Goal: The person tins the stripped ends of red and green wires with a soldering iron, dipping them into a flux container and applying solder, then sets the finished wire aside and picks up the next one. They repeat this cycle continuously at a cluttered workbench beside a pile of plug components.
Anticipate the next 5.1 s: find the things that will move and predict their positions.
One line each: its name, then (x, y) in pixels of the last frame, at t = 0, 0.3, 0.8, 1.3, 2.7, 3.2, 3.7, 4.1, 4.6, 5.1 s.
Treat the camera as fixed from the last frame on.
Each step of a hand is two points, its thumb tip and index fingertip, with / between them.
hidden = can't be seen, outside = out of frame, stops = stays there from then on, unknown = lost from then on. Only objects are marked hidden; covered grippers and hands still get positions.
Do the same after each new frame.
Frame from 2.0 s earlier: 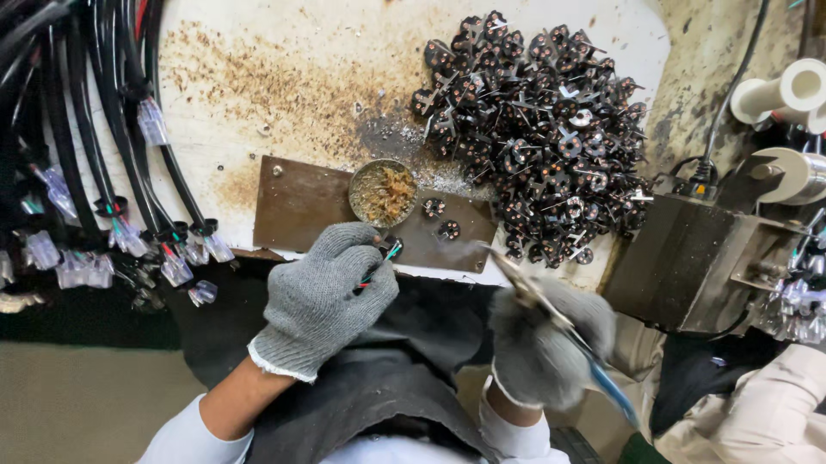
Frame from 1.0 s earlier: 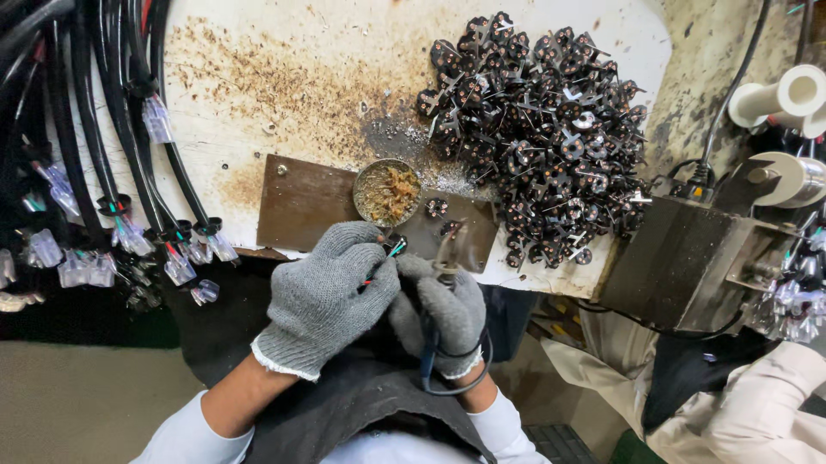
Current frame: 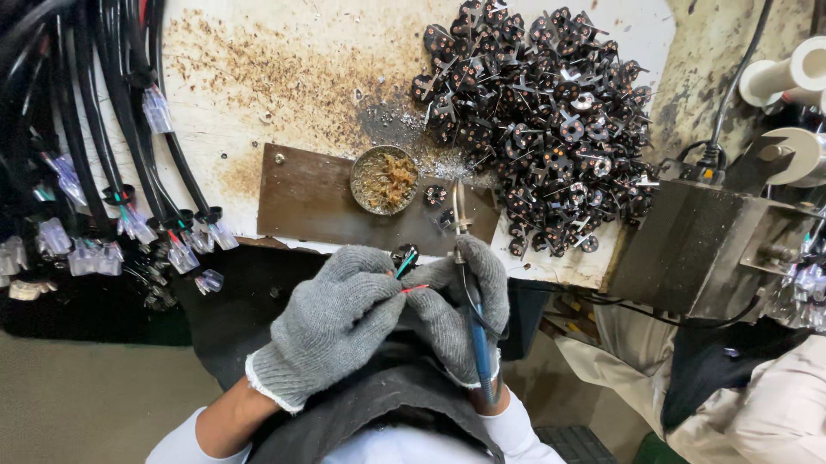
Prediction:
blue-handled soldering iron: (471, 296) (472, 287) (489, 286) (444, 295) (509, 319) (496, 322) (481, 341) (495, 332) (487, 337) (463, 339)
black cable with red and green wires: (394, 284) (388, 270) (391, 257) (392, 260) (389, 261) (393, 259) stops
small round black plug component: (405, 256) (395, 245) (423, 251) (410, 254) (402, 248) stops
left hand: (400, 306)/(394, 285) (392, 286)/(384, 275) (409, 250)/(392, 254) (385, 267)/(378, 255) (398, 267)/(385, 256) (400, 269)/(387, 257) stops
right hand: (415, 299)/(463, 244) (421, 278)/(481, 252) (447, 265)/(490, 247) (399, 261)/(425, 249) (465, 306)/(461, 289) (451, 310)/(459, 281) (441, 331)/(448, 300) (451, 321)/(454, 293) (450, 322)/(457, 299) (435, 328)/(438, 315)

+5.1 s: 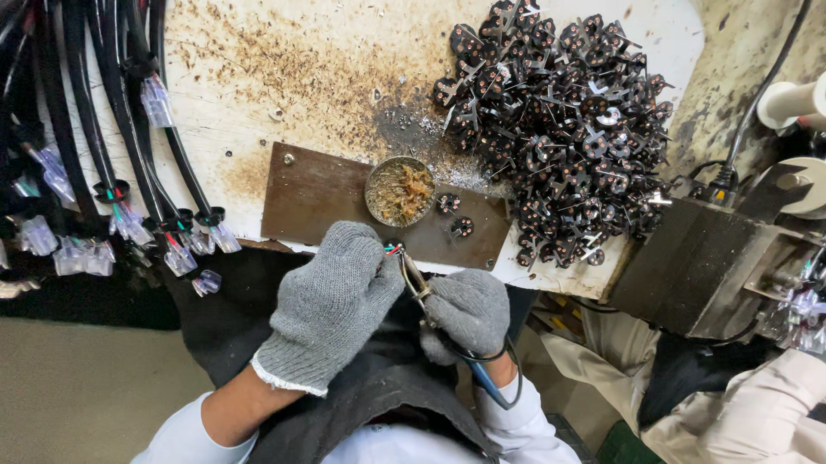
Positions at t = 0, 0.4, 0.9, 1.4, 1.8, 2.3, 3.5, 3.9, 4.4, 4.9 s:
blue-handled soldering iron: (449, 335) (489, 327) (484, 326) (484, 325) (489, 322) (476, 326) (543, 297) (449, 289) (486, 285) (479, 273)
black cable with red and green wires: (387, 254) (386, 254) (386, 255) (388, 253) (389, 253) (390, 251) (394, 249) (340, 226) (358, 220) (357, 220)
small round black plug component: (394, 246) (394, 246) (394, 246) (394, 246) (394, 246) (394, 246) (396, 242) (344, 223) (364, 218) (367, 217)
small round black plug component: (462, 227) (462, 227) (462, 227) (462, 227) (462, 227) (462, 227) (462, 227) (420, 246) (404, 243) (404, 243)
left hand: (396, 268)/(380, 255) (396, 261)/(378, 258) (397, 264)/(380, 257) (397, 265)/(380, 258) (395, 264)/(379, 254) (395, 264)/(380, 254) (398, 263)/(385, 259) (347, 238)/(333, 236) (360, 235)/(348, 229) (362, 234)/(348, 223)
right hand: (422, 322)/(426, 311) (442, 303)/(443, 288) (441, 311)/(446, 290) (439, 310)/(444, 288) (441, 308)/(445, 286) (434, 308)/(439, 287) (532, 276)/(487, 246) (422, 253)/(435, 237) (473, 242)/(472, 233) (456, 239)/(468, 222)

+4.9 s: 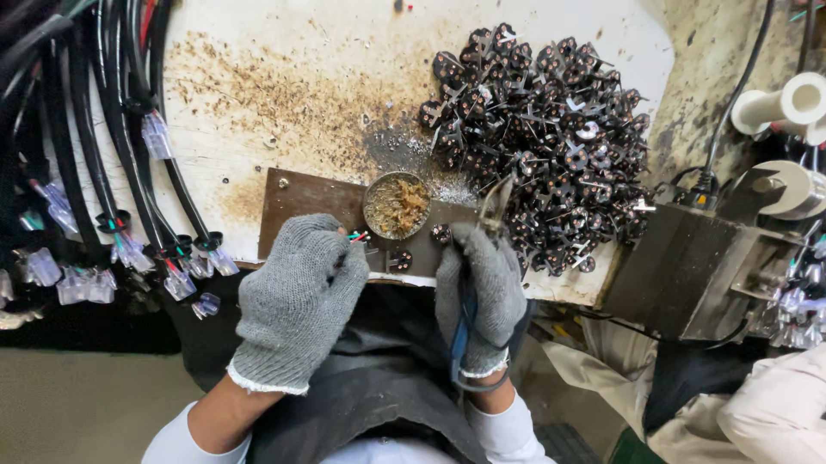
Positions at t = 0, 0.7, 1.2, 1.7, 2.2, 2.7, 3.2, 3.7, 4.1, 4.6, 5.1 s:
blue-handled soldering iron: (472, 286) (469, 286) (438, 298) (455, 302) (444, 283) (509, 310) (509, 353) (473, 321) (475, 325) (478, 323) (478, 294)
black cable with red and green wires: (352, 238) (349, 247) (346, 243) (458, 284) hidden hidden hidden hidden hidden hidden hidden
black cable with red and green wires: hidden hidden hidden hidden hidden hidden (414, 350) (403, 313) (392, 317) (380, 341) (363, 264)
black cable with clear connectors: (134, 49) (134, 49) (134, 49) (134, 49) (134, 49) outside (215, 84) stops
left hand: (358, 252)/(344, 242) (355, 259)/(343, 256) (349, 249)/(335, 245) (366, 318)/(400, 282) outside (132, 121)/(106, 113) (391, 362)/(397, 313) (379, 346)/(378, 315) (397, 325)/(394, 316) (400, 334)/(394, 321) (378, 247)/(372, 254)
right hand: (449, 254)/(460, 237) (448, 244)/(455, 233) (429, 268)/(440, 249) (442, 261)/(451, 254) (436, 251)/(444, 237) (497, 279)/(514, 276) (458, 337)/(494, 311) (413, 323)/(455, 288) (431, 321)/(484, 275) (420, 320)/(459, 274) (438, 269)/(472, 257)

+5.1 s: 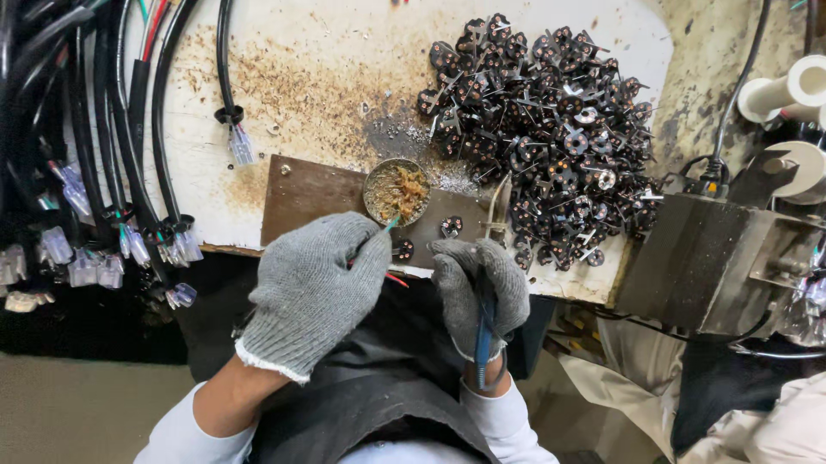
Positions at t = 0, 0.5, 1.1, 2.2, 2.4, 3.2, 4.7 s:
blue-handled soldering iron: (487, 286) (468, 291) (436, 295) (477, 340) (479, 336) (468, 343) (509, 304)
black cable with red and green wires: (368, 253) (358, 262) (350, 283) (364, 285) stops
left hand: (382, 235)/(377, 243) (380, 237)/(376, 235) (374, 265)/(370, 254) (388, 278)/(370, 277) (387, 276)/(370, 276) (389, 282)/(370, 277) (394, 279)/(376, 269)
right hand: (446, 263)/(479, 246) (429, 262)/(433, 256) (404, 269)/(416, 247) (428, 327)/(435, 300) (437, 321)/(438, 298) (431, 336)/(439, 299) (464, 299)/(457, 286)

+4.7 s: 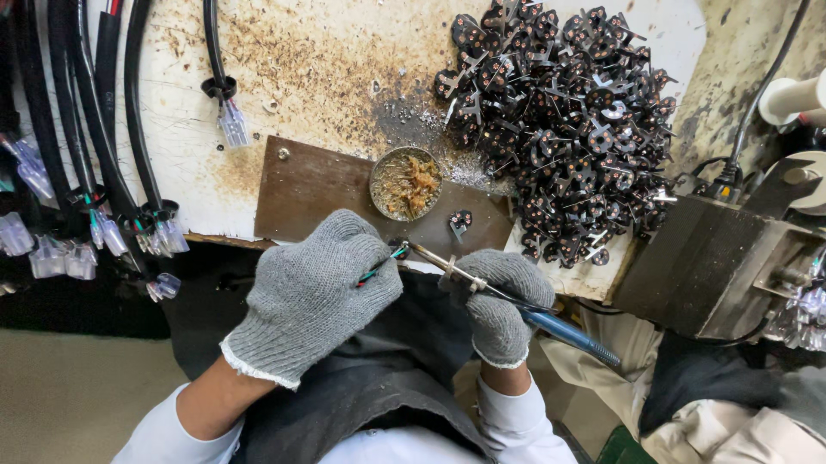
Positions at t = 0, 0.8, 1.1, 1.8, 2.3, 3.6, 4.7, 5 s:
blue-handled soldering iron: (514, 303) (552, 311) (461, 295) (532, 261) (498, 278) (531, 265) (490, 300) (471, 321)
black cable with red and green wires: (366, 277) (372, 271) (371, 272) (369, 271) (370, 272) (368, 274) (376, 293) (392, 292)
small round black plug component: (399, 247) (399, 247) (399, 247) (399, 247) (399, 247) (399, 247) (394, 267) (408, 268)
left hand: (397, 274)/(378, 263) (397, 269)/(380, 261) (396, 270)/(379, 262) (396, 269)/(382, 261) (396, 269)/(379, 258) (392, 270)/(378, 260) (390, 318)/(384, 292) (398, 313)/(392, 293)
right hand: (468, 296)/(459, 280) (517, 278)/(537, 264) (441, 272)/(452, 259) (515, 234)/(505, 223) (474, 254)/(497, 229) (512, 231)/(499, 224) (463, 266)/(454, 259) (425, 318)/(449, 292)

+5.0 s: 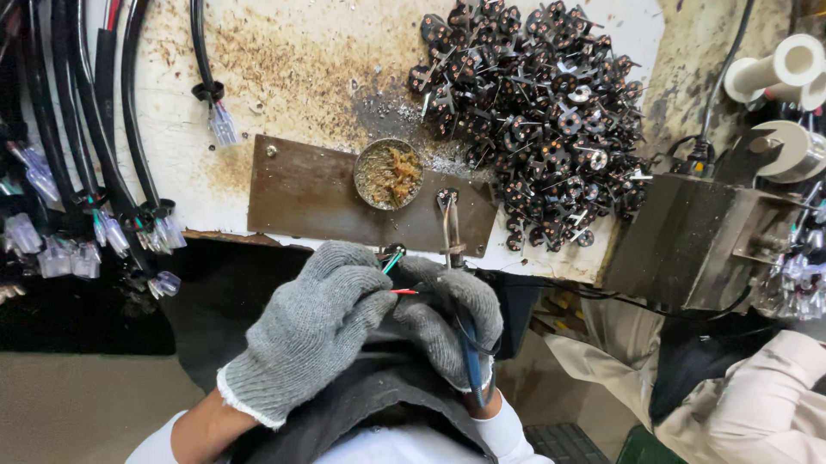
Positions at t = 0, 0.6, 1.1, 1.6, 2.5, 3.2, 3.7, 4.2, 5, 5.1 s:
blue-handled soldering iron: (462, 307) (479, 301) (480, 271) (439, 293) (438, 287) (491, 322) (483, 325) (499, 323) (483, 325) (471, 330)
black cable with red and green wires: (382, 281) (390, 287) (356, 255) (357, 259) (364, 259) (373, 261) (375, 258) (379, 254) stops
small round black plug component: (394, 254) (400, 250) (397, 240) (384, 246) (388, 236) stops
left hand: (388, 299)/(381, 280) (395, 305)/(388, 287) (374, 252)/(363, 246) (366, 259)/(355, 259) (381, 260)/(365, 244) (386, 265)/(369, 251) (383, 272)/(368, 254) (387, 262)/(370, 254) (392, 267)/(376, 253) (391, 270)/(372, 258)
right hand: (418, 307)/(438, 279) (425, 297)/(470, 266) (438, 250)/(473, 235) (389, 278)/(434, 261) (404, 256)/(430, 254) (443, 310)/(445, 293) (443, 315)/(443, 292) (461, 312)/(465, 290) (436, 325)/(443, 292) (441, 328)/(448, 292)

